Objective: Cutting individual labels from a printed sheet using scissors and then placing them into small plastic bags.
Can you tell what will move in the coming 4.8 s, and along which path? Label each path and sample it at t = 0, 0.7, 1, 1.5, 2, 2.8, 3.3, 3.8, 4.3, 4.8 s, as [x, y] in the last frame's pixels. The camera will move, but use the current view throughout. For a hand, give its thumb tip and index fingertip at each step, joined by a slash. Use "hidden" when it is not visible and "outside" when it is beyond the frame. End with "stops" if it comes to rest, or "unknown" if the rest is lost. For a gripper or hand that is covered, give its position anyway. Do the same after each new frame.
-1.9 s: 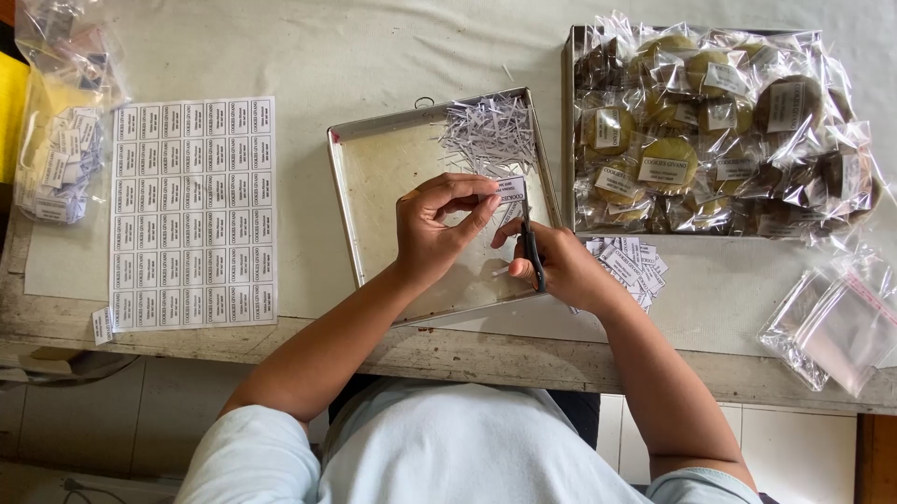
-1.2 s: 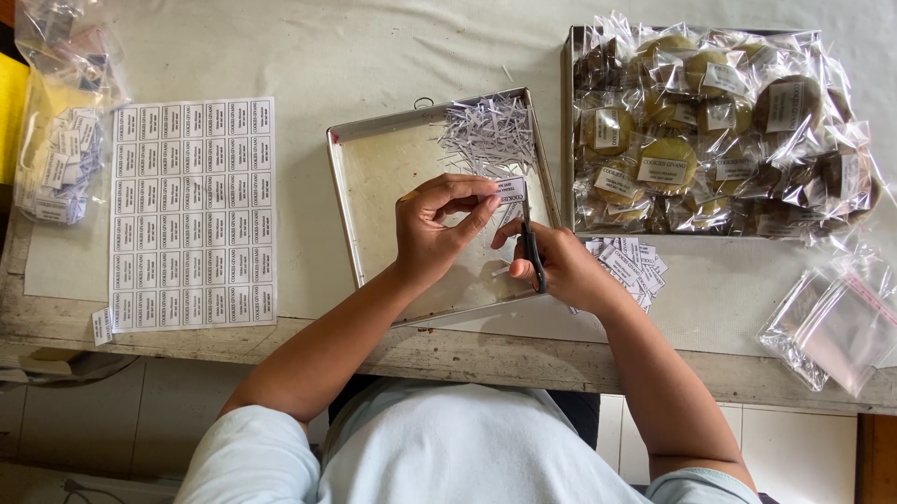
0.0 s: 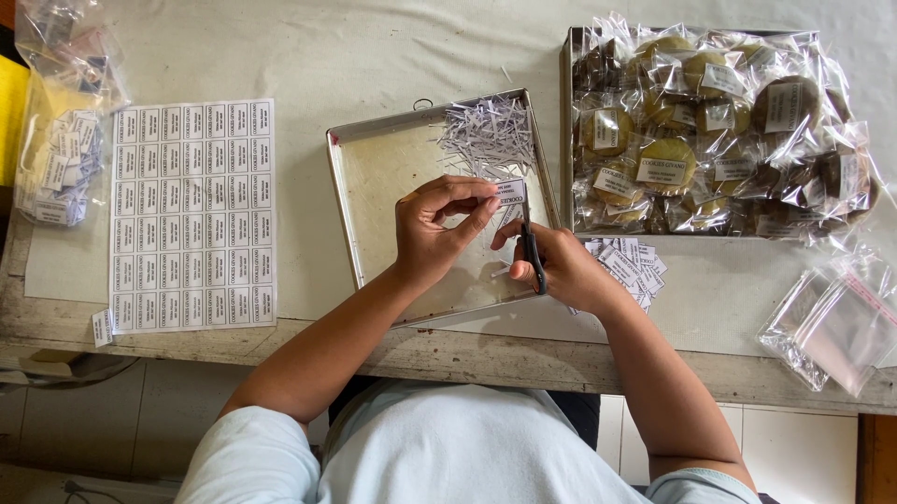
black-handled scissors: [528, 239] [529, 240] [529, 240] [530, 239] [529, 238] [534, 232] [559, 223] [518, 241] stops
small printed paper label: [507, 192] [508, 192] [508, 192] [508, 192] [507, 191] [508, 196] [512, 216] [498, 182] stops
right hand: [507, 274]/[500, 246] [505, 274]/[500, 245] [506, 273]/[500, 245] [505, 273]/[500, 248] [505, 269]/[504, 250] [504, 261]/[507, 248] [513, 233]/[523, 229] [491, 276]/[493, 250] [499, 279]/[496, 253] [499, 280]/[496, 251]

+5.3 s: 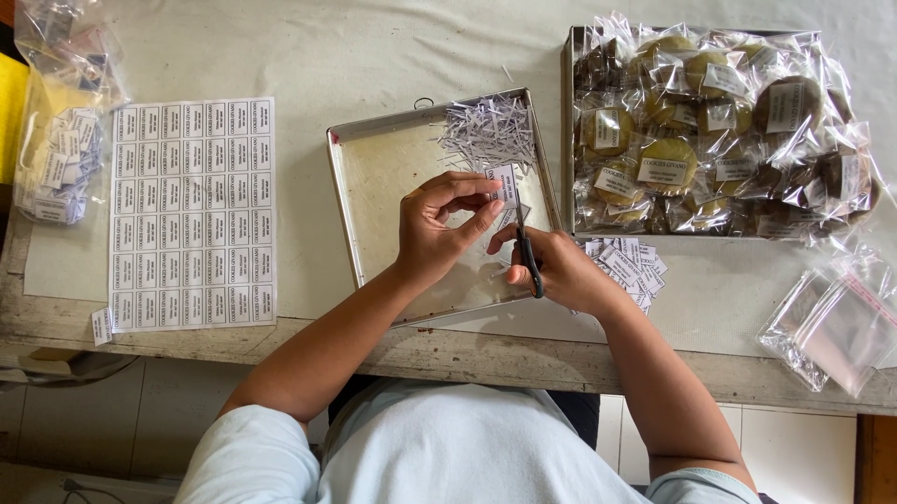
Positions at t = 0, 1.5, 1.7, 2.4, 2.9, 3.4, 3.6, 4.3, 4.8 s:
black-handled scissors: [523, 241] [524, 239] [525, 239] [527, 236] [530, 236] [531, 236] [531, 236] [646, 243] [617, 224]
small printed paper label: [503, 185] [503, 186] [504, 186] [510, 194] [514, 198] [517, 201] [517, 202] hidden hidden
small printed paper label: [514, 216] [514, 216] [514, 216] hidden hidden hidden hidden [516, 221] [507, 237]
left hand: [501, 208]/[500, 188] [501, 212]/[501, 189] [501, 210]/[499, 189] [505, 217]/[503, 198] [508, 222]/[508, 201] [509, 223]/[510, 203] [509, 223]/[511, 204] [509, 239]/[525, 197] [497, 254]/[507, 217]
right hand: [503, 281]/[496, 251] [504, 277]/[501, 255] [503, 276]/[502, 256] [506, 272]/[505, 253] [507, 269]/[508, 251] [507, 265]/[510, 252] [505, 261]/[508, 254] [619, 261]/[625, 263] [573, 234]/[587, 224]

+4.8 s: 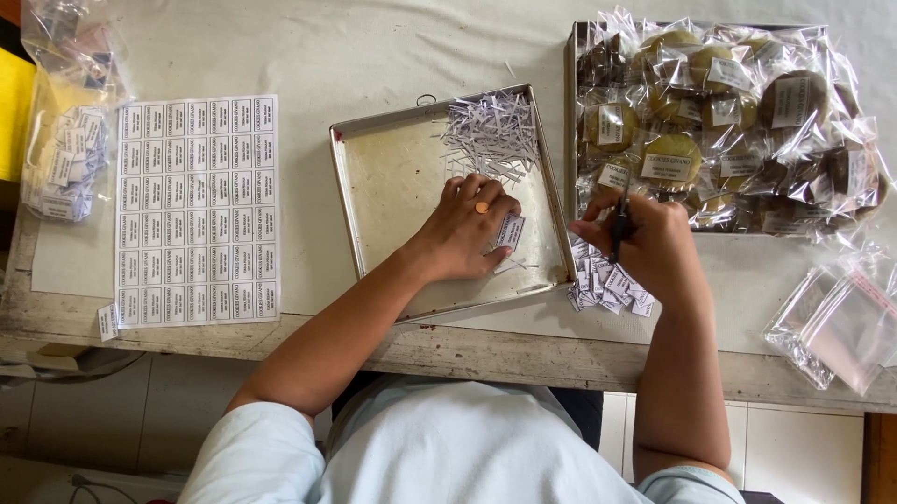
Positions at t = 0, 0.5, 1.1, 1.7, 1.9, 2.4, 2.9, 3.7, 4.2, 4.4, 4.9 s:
black-handled scissors: [621, 220] [574, 232] [545, 229] [569, 218] [530, 233] [525, 234] [528, 233] [532, 233] stops
small printed paper label: [510, 234] [505, 239] [509, 246] [517, 193] [507, 181] [506, 177] [508, 178] [509, 180] [514, 187] [514, 187] [518, 194]
left hand: [500, 251]/[510, 213] [499, 255]/[509, 226] [501, 254]/[515, 224] [512, 206]/[513, 197] [502, 198]/[505, 173] [503, 204]/[500, 170] [505, 209]/[501, 173] [504, 211]/[500, 173] [509, 218]/[507, 180] [509, 218]/[507, 180] [513, 226]/[512, 186]
right hand: [576, 230]/[590, 220] [541, 238]/[552, 225] [554, 253]/[541, 217] [524, 223]/[530, 216] [500, 265]/[502, 241] [503, 271]/[503, 250] [508, 270]/[506, 245] [508, 269]/[510, 252] [511, 269]/[512, 254] stops

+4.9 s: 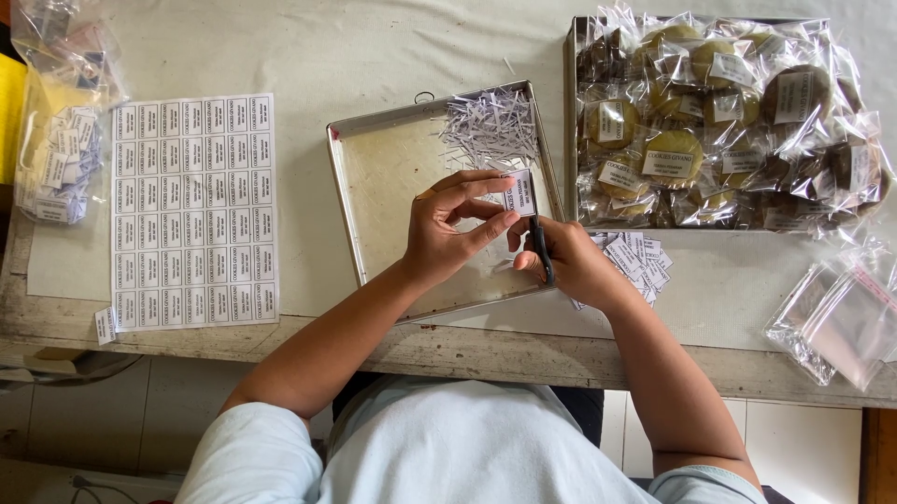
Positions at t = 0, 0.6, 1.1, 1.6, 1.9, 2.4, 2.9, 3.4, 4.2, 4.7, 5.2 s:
black-handled scissors: [537, 231] [539, 231] [570, 212] [579, 213] [530, 229] [534, 231] stops
small printed paper label: [519, 193] [522, 196] [514, 201] [517, 190] [503, 173] [510, 184] stops
left hand: [513, 225]/[512, 185] [515, 228]/[516, 188] [500, 213]/[517, 200] [500, 197]/[496, 188] [489, 183]/[491, 172] [497, 195]/[501, 184] stops
right hand: [511, 263]/[517, 250] [515, 260]/[526, 254] [524, 224]/[529, 213] [532, 216]/[533, 210] [503, 266]/[501, 240] [509, 266]/[502, 242] stops

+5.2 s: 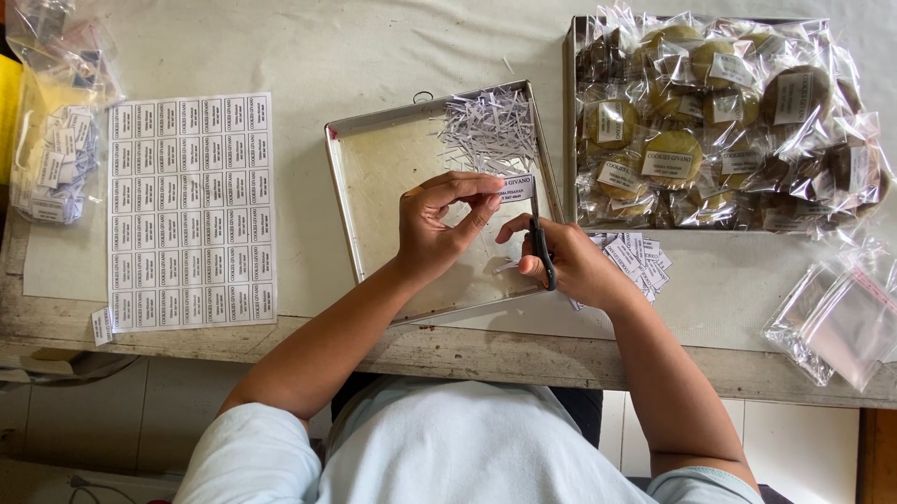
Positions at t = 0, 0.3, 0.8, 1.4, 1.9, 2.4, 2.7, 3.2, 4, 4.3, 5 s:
black-handled scissors: [538, 232] [538, 232] [538, 231] [541, 230] [541, 228] [565, 217] [564, 213] [522, 235] stops
small printed paper label: [514, 188] [514, 188] [513, 188] [517, 190] [515, 188] [510, 211] [513, 188] [501, 176] stops
left hand: [498, 200]/[500, 187] [498, 198]/[501, 187] [498, 200]/[500, 187] [501, 205]/[503, 193] [498, 198]/[503, 189] [505, 198]/[486, 172] [510, 204]/[509, 195] [501, 200]/[503, 182] stops
right hand: [513, 269]/[503, 240] [513, 269]/[505, 242] [513, 270]/[509, 246] [513, 266]/[511, 244] [513, 262]/[517, 244] [518, 225]/[524, 227] [514, 223]/[517, 219] [501, 274]/[498, 248] stops

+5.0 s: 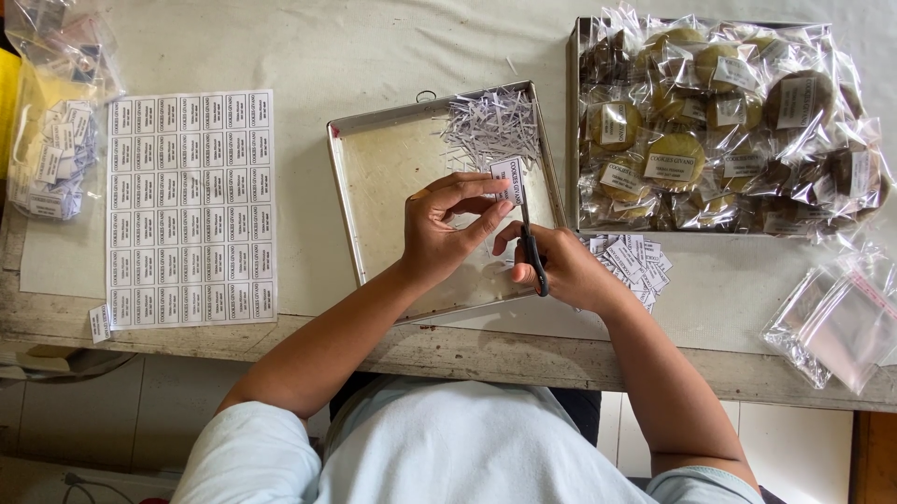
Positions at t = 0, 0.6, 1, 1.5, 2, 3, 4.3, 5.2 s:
small printed paper label: [507, 181] [507, 180] [506, 180] [506, 181] [511, 187] [518, 196] [505, 190] [508, 193]
left hand: [508, 210]/[507, 185] [507, 209]/[508, 186] [505, 211]/[506, 185] [505, 212]/[506, 184] [509, 217]/[511, 193] [515, 223]/[518, 201] [497, 200]/[500, 190] [498, 205]/[502, 192]
right hand: [508, 276]/[500, 244] [508, 276]/[500, 246] [507, 274]/[503, 250] [507, 272]/[506, 254] [511, 269]/[511, 252] [506, 260]/[520, 259] [502, 272]/[502, 246] [509, 277]/[503, 249]

